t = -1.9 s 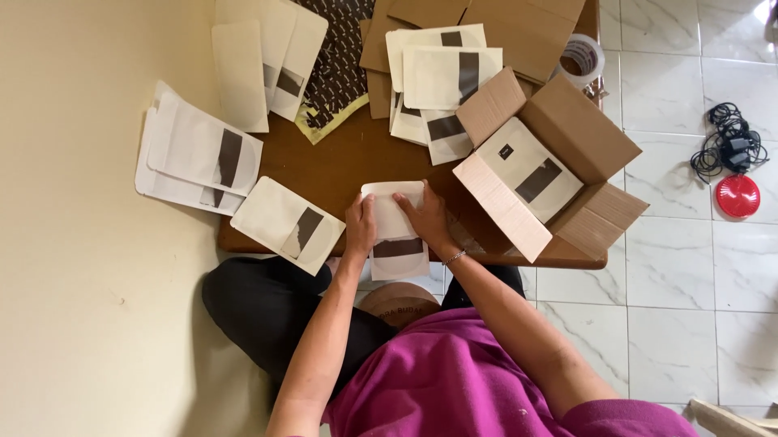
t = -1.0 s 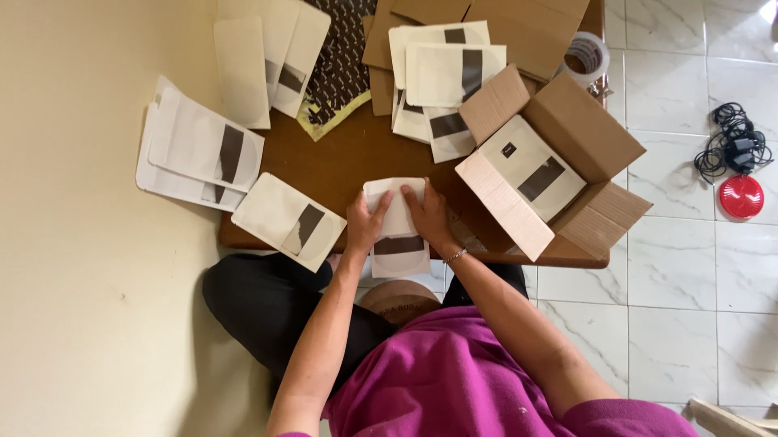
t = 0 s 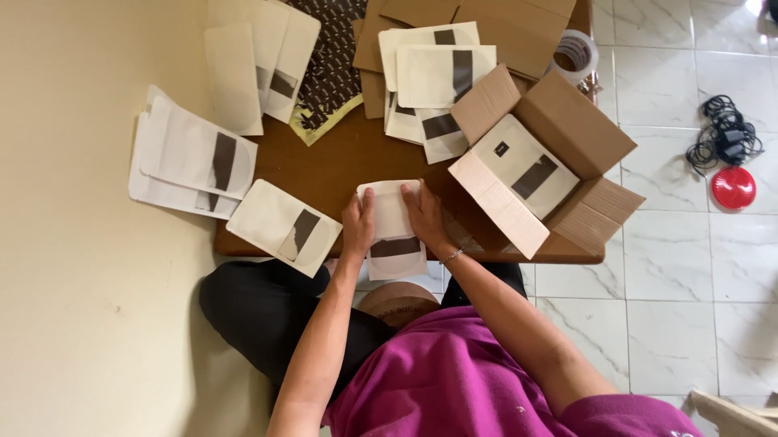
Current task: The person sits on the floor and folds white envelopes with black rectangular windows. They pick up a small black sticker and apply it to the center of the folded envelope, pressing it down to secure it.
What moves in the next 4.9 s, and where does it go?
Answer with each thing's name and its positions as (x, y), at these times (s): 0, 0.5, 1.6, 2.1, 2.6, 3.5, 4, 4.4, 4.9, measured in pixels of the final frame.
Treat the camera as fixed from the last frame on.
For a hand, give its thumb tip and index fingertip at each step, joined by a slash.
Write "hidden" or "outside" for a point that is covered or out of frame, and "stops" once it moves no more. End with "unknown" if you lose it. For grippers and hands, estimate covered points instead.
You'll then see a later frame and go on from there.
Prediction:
left hand: (370, 189)/(377, 205) (374, 190)/(377, 202) (377, 190)/(376, 198) (395, 191)/(381, 196) (377, 192)/(377, 201) stops
right hand: (404, 183)/(408, 201) (400, 183)/(407, 200) (409, 187)/(414, 179) (393, 188)/(403, 177) (410, 182)/(406, 193) (398, 190)/(404, 203) (416, 181)/(411, 206) (405, 186)/(408, 208) (420, 180)/(414, 206)

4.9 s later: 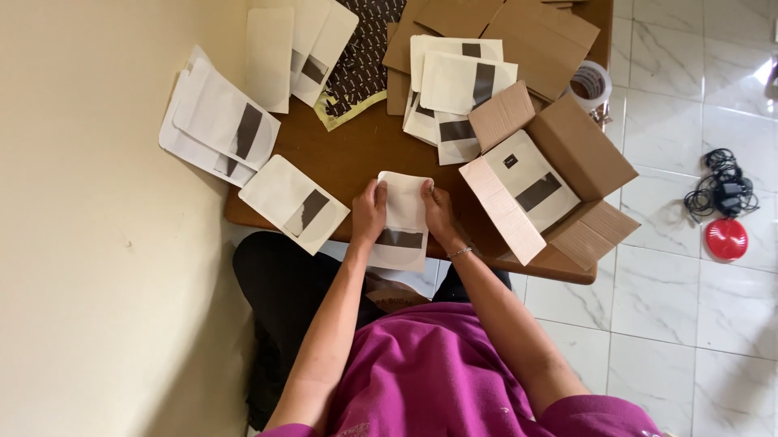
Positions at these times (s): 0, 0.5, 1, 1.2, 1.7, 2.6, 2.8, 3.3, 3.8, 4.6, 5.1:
white pouch envelope with dark window: (400, 221) (378, 201) (404, 211) (405, 225) (404, 226) (398, 229) (400, 229) (398, 230) (399, 229) (394, 228) (397, 223)
left hand: (384, 184)/(387, 194) (355, 179)/(361, 181) (403, 178)/(378, 160) (404, 189)/(388, 173) (402, 187)/(389, 194) (393, 183)/(387, 173) (392, 183)/(387, 173) (393, 187)/(389, 177) (392, 187)/(388, 176) (386, 184)/(380, 173) (411, 184)/(390, 199)
right hand: (429, 179)/(420, 203) (390, 192)/(398, 165) (411, 181)/(417, 186) (405, 194)/(430, 175) (423, 187)/(425, 174) (418, 185)/(419, 180) (418, 185)/(419, 182) (422, 183)/(419, 181) (420, 182)/(417, 182) (412, 189)/(416, 181) (413, 185)/(422, 186)

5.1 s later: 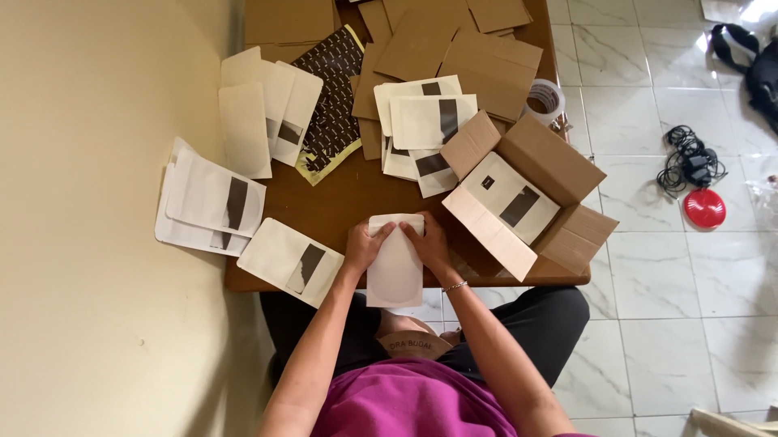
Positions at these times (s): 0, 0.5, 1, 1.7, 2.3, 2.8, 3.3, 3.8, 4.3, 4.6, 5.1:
left hand: (401, 221)/(384, 239) (371, 212)/(378, 236) (363, 217)/(378, 217) (367, 218)/(381, 218) (369, 224)/(378, 214) (370, 222)/(381, 224) stops
right hand: (403, 220)/(411, 218) (409, 226)/(417, 205) (342, 180)/(342, 171) (327, 166)/(337, 144) (327, 163)/(335, 151) (336, 162)/(328, 146) (341, 161)/(332, 149) (342, 165)/(336, 145) (334, 164)/(335, 150) (336, 161)/(337, 148) (335, 151)/(339, 149)

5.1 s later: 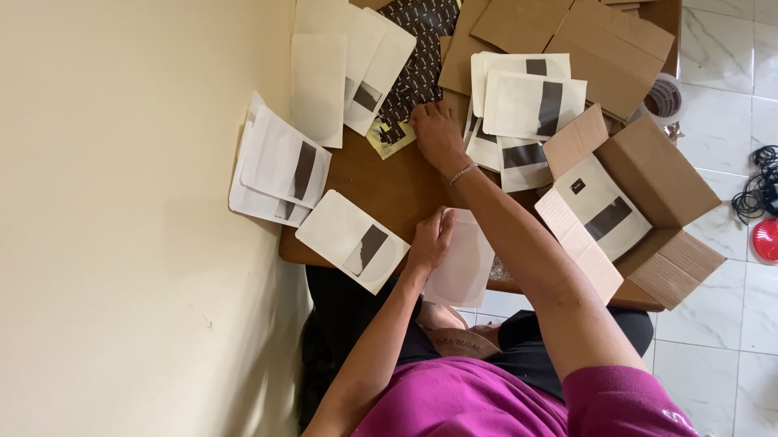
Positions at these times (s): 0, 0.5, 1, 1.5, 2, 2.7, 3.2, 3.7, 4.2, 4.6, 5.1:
white pouch envelope with dark window: (462, 257) (465, 250) (475, 248) (450, 273) (464, 266) (472, 250) (471, 248) (466, 247) (461, 259) (457, 278) (452, 295)
small black sticker: hidden (458, 117) (535, 262) (503, 258) (507, 253) (501, 263) (499, 253) (495, 252) (485, 262) (486, 250) (475, 280)
left hand: (458, 212)/(459, 221) (448, 206)/(438, 226) (460, 195)/(464, 203) (446, 201)/(464, 233) (431, 217)/(464, 201) (466, 235)/(459, 238) (474, 226)/(440, 209) (468, 218)/(436, 200) (463, 230)/(439, 192) (474, 245)/(473, 230) (484, 267)/(478, 257)
right hand: (413, 123)/(418, 121) (469, 118)/(469, 121) (547, 271)/(539, 266) (518, 267)/(486, 271) (517, 261)/(481, 264) (491, 253)/(493, 256) (513, 261)/(491, 268) (509, 259)/(488, 263) (493, 254)/(496, 252) (488, 241)/(492, 235) (475, 271)/(476, 233)

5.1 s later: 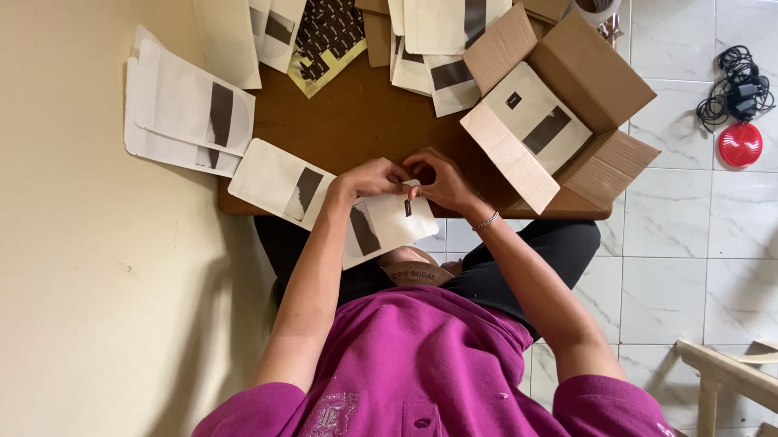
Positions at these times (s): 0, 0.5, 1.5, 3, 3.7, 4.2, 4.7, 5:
left hand: (415, 193)/(413, 186) (410, 192)/(420, 183) (409, 206)/(414, 193) (404, 210)/(410, 188) stops
right hand: (404, 196)/(405, 160) (405, 197)/(403, 164) (401, 201)/(403, 179) stops

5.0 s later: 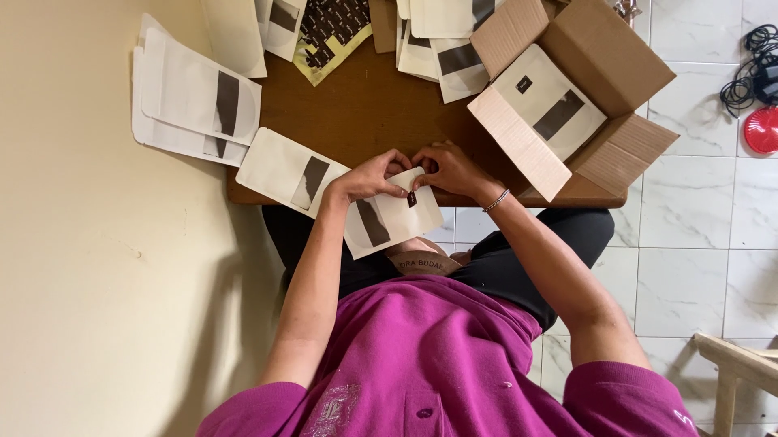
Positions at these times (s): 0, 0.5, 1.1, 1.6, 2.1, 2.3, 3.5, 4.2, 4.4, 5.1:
white pouch envelope with dark window: (391, 214) (393, 211) (409, 177) (411, 176) (411, 180) stops
small black sticker: (411, 198) (413, 197) (411, 155) stops
left hand: (406, 198)/(408, 168) (405, 196)/(407, 166) (406, 161)/(387, 134) (406, 153)/(393, 131) (405, 146)/(378, 115) (401, 145)/(370, 113) (411, 153)/(371, 113) (397, 153)/(369, 116) stops
right hand: (409, 190)/(411, 165) (414, 170)/(411, 154) (409, 177)/(421, 151) (395, 152)/(416, 141) (398, 152)/(417, 141) (404, 152)/(416, 143) (400, 154)/(416, 127) (415, 149)/(422, 129) stops

